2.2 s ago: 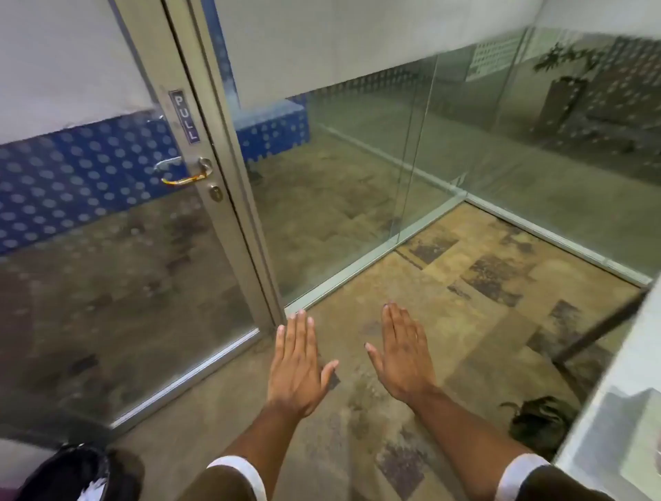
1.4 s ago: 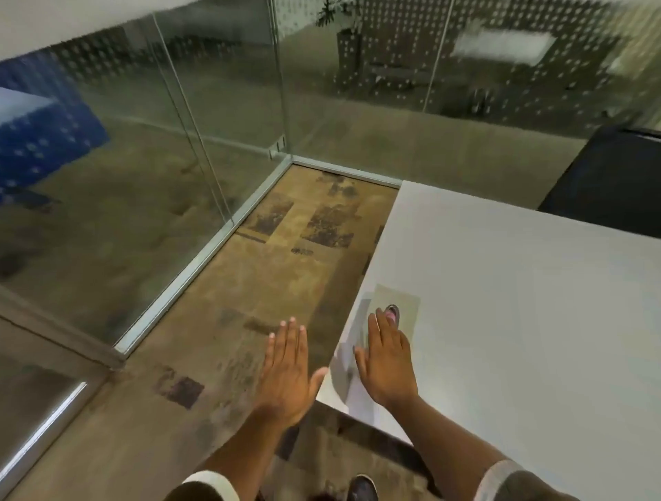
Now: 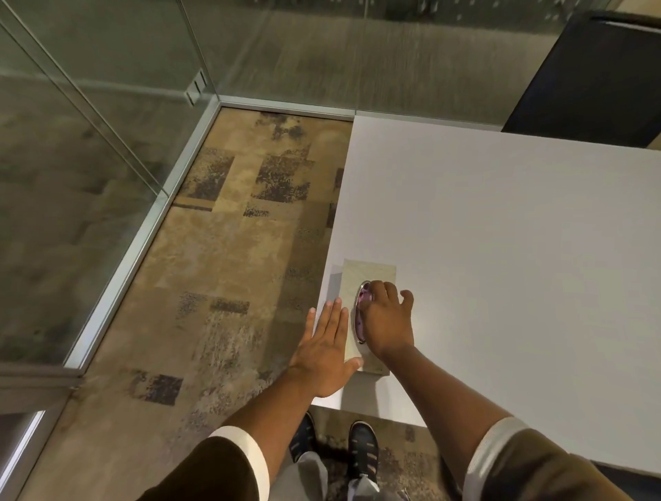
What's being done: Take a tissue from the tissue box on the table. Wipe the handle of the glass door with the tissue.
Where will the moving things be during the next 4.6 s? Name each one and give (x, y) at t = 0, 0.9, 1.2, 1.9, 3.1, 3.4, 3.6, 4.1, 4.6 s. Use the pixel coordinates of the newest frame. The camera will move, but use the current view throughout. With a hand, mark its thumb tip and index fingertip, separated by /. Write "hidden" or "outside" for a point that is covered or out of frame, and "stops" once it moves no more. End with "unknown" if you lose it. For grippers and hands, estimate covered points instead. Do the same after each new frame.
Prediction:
white tissue: hidden hidden hidden (385, 304) (157, 408) outside outside outside outside
left hand: (362, 354)/(343, 306) (363, 357)/(349, 309) (363, 357)/(349, 308) (365, 349)/(346, 300) (141, 401)/(156, 387) outside outside outside outside
right hand: (366, 332)/(370, 306) (371, 324)/(373, 317) (378, 312)/(376, 312) (401, 303)/(398, 308) (147, 392)/(138, 397) outside outside outside outside

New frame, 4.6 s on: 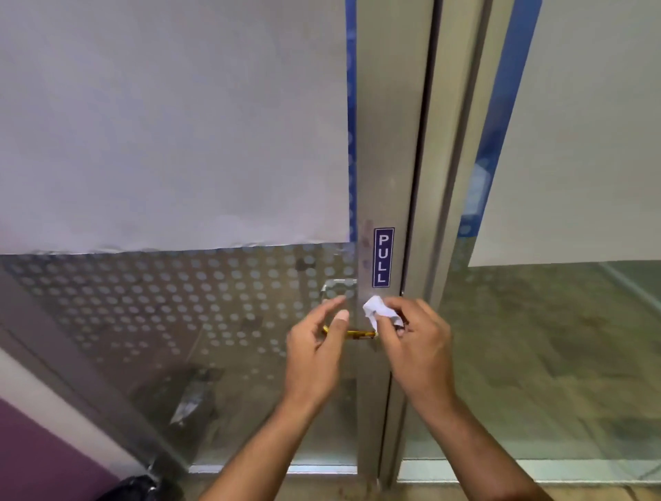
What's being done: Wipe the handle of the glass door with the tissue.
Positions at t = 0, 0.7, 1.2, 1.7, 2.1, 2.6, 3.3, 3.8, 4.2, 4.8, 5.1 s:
white tissue: (380, 312) (362, 227) (358, 240) (356, 251) (354, 243) (354, 263) (367, 264) (365, 258) (364, 250) (353, 253) (358, 229)
left hand: (342, 312)/(349, 298) (315, 219)/(287, 173) stops
right hand: (383, 315)/(379, 302) (375, 226)/(375, 225) (371, 240)/(369, 237) (370, 249)/(370, 243) (365, 249)/(367, 241) (364, 267)/(365, 258) (374, 265)/(377, 257) (372, 261)/(375, 252) (374, 250)/(374, 243) (366, 253)/(366, 245) (367, 232)/(367, 228)

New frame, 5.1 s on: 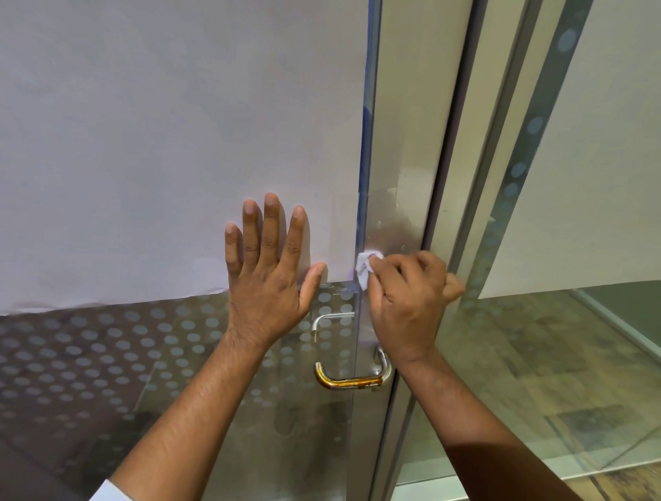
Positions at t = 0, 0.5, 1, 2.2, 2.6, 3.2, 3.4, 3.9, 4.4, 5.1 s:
white tissue: (366, 267) (356, 291) (361, 319) (387, 371) (380, 369) (381, 378) (379, 377) (380, 371) (371, 374) (359, 385)
right hand: (376, 270)/(376, 265) (367, 291)/(369, 286) (372, 322)/(377, 311) (391, 356)/(385, 361) (380, 364)/(375, 360) (391, 375)/(370, 368) (386, 375)/(367, 365) (398, 390)/(370, 369) (387, 389)/(364, 373) (362, 387)/(362, 392)

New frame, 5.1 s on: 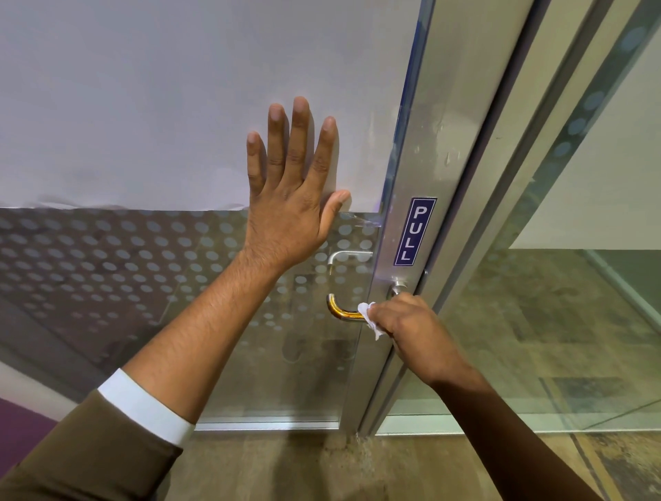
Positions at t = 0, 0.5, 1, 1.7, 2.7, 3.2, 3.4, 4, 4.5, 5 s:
white tissue: (370, 318) (357, 315) (363, 315) (332, 308) (326, 299) (320, 300) (330, 303) (325, 296) (329, 301) (317, 300)
right hand: (372, 321)/(372, 325) (374, 326)/(361, 309) (374, 320)/(365, 314) (343, 324)/(338, 312) (334, 316)/(334, 310) (333, 322)/(325, 304) (344, 326)/(336, 311) (339, 320)/(328, 299) (344, 319)/(329, 298) (341, 318)/(317, 295)

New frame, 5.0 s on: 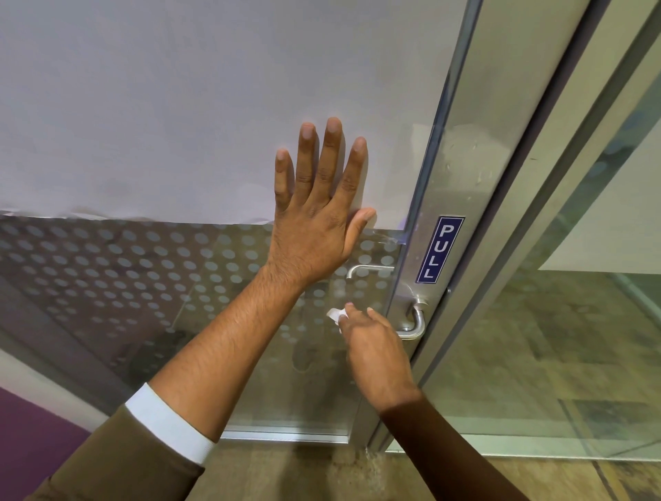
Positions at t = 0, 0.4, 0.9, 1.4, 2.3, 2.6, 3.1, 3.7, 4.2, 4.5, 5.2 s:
white tissue: (337, 316) (356, 323) (342, 309) (364, 343) (345, 326) (336, 311) (341, 311) (347, 323) (348, 320) (387, 336) (346, 316)
right hand: (361, 335)/(336, 310) (371, 342)/(356, 332) (360, 342)/(346, 310) (364, 333)/(359, 334) (375, 344)/(357, 338) (359, 333)/(342, 326) (360, 331)/(349, 330) (360, 342)/(348, 325) (361, 348)/(347, 327) (402, 355)/(388, 328) (357, 333)/(348, 328)

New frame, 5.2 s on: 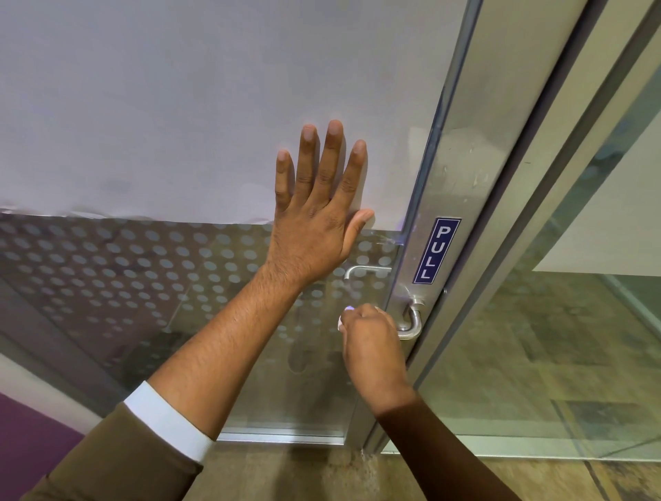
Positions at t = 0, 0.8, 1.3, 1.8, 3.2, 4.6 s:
white tissue: (344, 316) (376, 333) (388, 327) (414, 328) (376, 324) (407, 339)
left hand: (367, 197)/(340, 138) (365, 195)/(340, 137) (365, 197)/(339, 138) (366, 198)/(344, 138) (366, 200)/(339, 140) (296, 401)/(263, 358)
right hand: (355, 332)/(346, 328) (397, 344)/(379, 336) (408, 344)/(392, 325) (417, 321)/(413, 317) (387, 345)/(378, 328) (415, 336)/(409, 338)

